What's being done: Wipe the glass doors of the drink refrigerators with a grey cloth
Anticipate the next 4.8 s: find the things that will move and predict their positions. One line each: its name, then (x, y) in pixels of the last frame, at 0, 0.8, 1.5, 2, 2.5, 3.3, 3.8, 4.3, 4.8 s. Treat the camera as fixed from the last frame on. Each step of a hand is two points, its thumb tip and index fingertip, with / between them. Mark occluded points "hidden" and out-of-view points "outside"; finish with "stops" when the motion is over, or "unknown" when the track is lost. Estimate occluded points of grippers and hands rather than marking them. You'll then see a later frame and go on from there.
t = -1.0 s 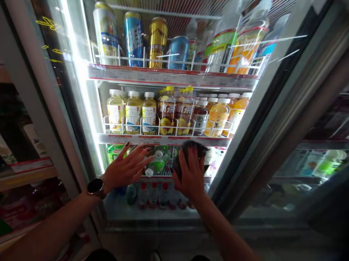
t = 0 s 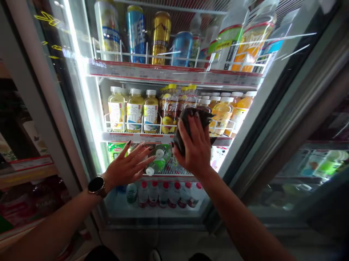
dark grey cloth: (193, 128) (176, 115) (152, 133) (151, 164) (151, 95) (159, 114) (156, 131) (145, 186) (159, 119)
left hand: (143, 167)/(155, 158) (157, 162)/(160, 127) (156, 166)/(147, 130) (149, 173)/(154, 159) (150, 114)/(161, 79) (156, 128)/(174, 116) (147, 138)/(164, 137) (144, 187)/(153, 192) (152, 129)/(172, 116)
right hand: (173, 147)/(178, 125) (153, 133)/(174, 103) (142, 163)/(151, 130) (166, 189)/(148, 172) (204, 147)/(207, 131) (205, 148)/(206, 134) (205, 149)/(208, 135) (201, 155)/(197, 146) (201, 157)/(195, 147)

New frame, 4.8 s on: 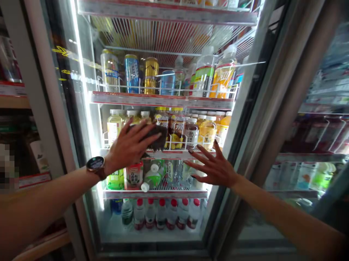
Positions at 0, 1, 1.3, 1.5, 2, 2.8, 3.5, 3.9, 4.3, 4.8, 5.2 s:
dark grey cloth: (150, 138) (156, 205) (161, 149) (162, 138) (147, 162) (128, 146) (125, 171) (131, 175) (138, 159) (147, 206) (163, 122)
left hand: (144, 146)/(160, 136) (153, 203)/(163, 206) (154, 157)/(170, 153) (158, 148)/(173, 138) (138, 165)/(152, 163) (120, 153)/(135, 146) (114, 172)/(130, 170) (122, 180)/(137, 175) (128, 162)/(147, 159) (142, 203)/(157, 210) (156, 134)/(172, 126)

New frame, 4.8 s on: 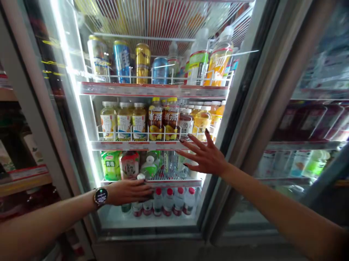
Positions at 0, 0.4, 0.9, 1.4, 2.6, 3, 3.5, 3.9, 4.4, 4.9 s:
dark grey cloth: (141, 194) (152, 112) (147, 190) (167, 172) (143, 151) (141, 179) (121, 129) (121, 195) (128, 150) (123, 117)
left hand: (136, 192)/(150, 198) (146, 124)/(161, 116) (145, 188)/(154, 194) (159, 177)/(172, 175) (134, 155)/(147, 156) (131, 184)/(143, 181) (116, 141)/(128, 132) (113, 195)/(124, 198) (122, 160)/(134, 150) (117, 124)/(132, 118)
right hand: (183, 163)/(177, 151) (183, 162)/(176, 150) (183, 162)/(179, 149) (184, 163)/(185, 145) (183, 162)/(182, 145) (183, 162)/(182, 144) (184, 163)/(182, 145) (183, 163)/(182, 145) (183, 163)/(182, 145) (190, 156)/(184, 141)

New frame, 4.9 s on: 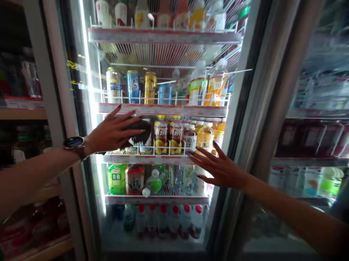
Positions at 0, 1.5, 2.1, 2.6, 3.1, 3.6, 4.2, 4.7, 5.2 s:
dark grey cloth: (135, 133) (173, 128) (155, 175) (168, 173) (127, 101) (125, 162) (125, 189) (149, 140) (141, 120)
left hand: (129, 139)/(143, 134) (163, 136)/(180, 134) (147, 174)/(162, 176) (159, 181)/(174, 175) (126, 114)/(135, 98) (114, 165)/(131, 167) (116, 188)/(131, 188) (142, 148)/(155, 135) (133, 131)/(149, 121)
right hand: (196, 171)/(191, 156) (198, 162)/(211, 134) (200, 158)/(212, 136) (191, 159)/(192, 142) stops

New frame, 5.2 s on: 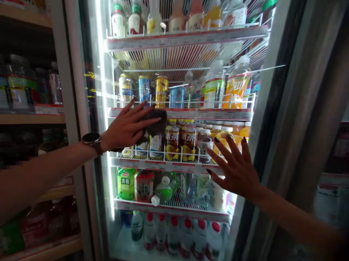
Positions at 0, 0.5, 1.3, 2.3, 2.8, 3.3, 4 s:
dark grey cloth: (150, 124) (160, 186) (214, 111) (180, 147) (199, 108) (181, 198) (193, 204)
left hand: (142, 135)/(158, 125) (151, 185)/(169, 184) (140, 163)/(148, 148) (137, 163)/(146, 151) (139, 178)/(146, 165) (139, 179)/(146, 168) (140, 181)/(147, 169)
right hand: (207, 168)/(208, 151) (205, 174)/(207, 156) (197, 120)/(205, 90) (168, 164)/(157, 149) (183, 128)/(174, 106) (178, 209)/(161, 205) (191, 217)/(175, 211)

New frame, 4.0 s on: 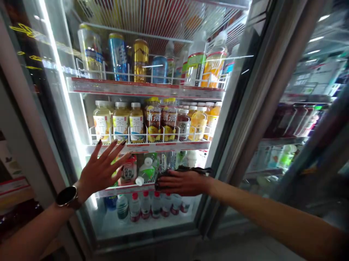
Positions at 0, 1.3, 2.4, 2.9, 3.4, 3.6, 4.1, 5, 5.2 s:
dark grey cloth: (176, 178) (162, 152) (151, 142) (141, 171) (186, 110) (167, 155) (220, 105) (187, 123) (163, 175)
left hand: (123, 167)/(132, 154) (124, 170)/(133, 157) (114, 165)/(120, 152) (113, 166)/(120, 156) (114, 167)/(122, 158) stops
right hand: (174, 189)/(161, 188) (155, 173)/(142, 160) (149, 162)/(131, 154) (137, 194)/(123, 181) (169, 132)/(165, 109) (159, 176)/(148, 163) (200, 125)/(203, 103) (169, 145)/(168, 122) (162, 188)/(149, 182)

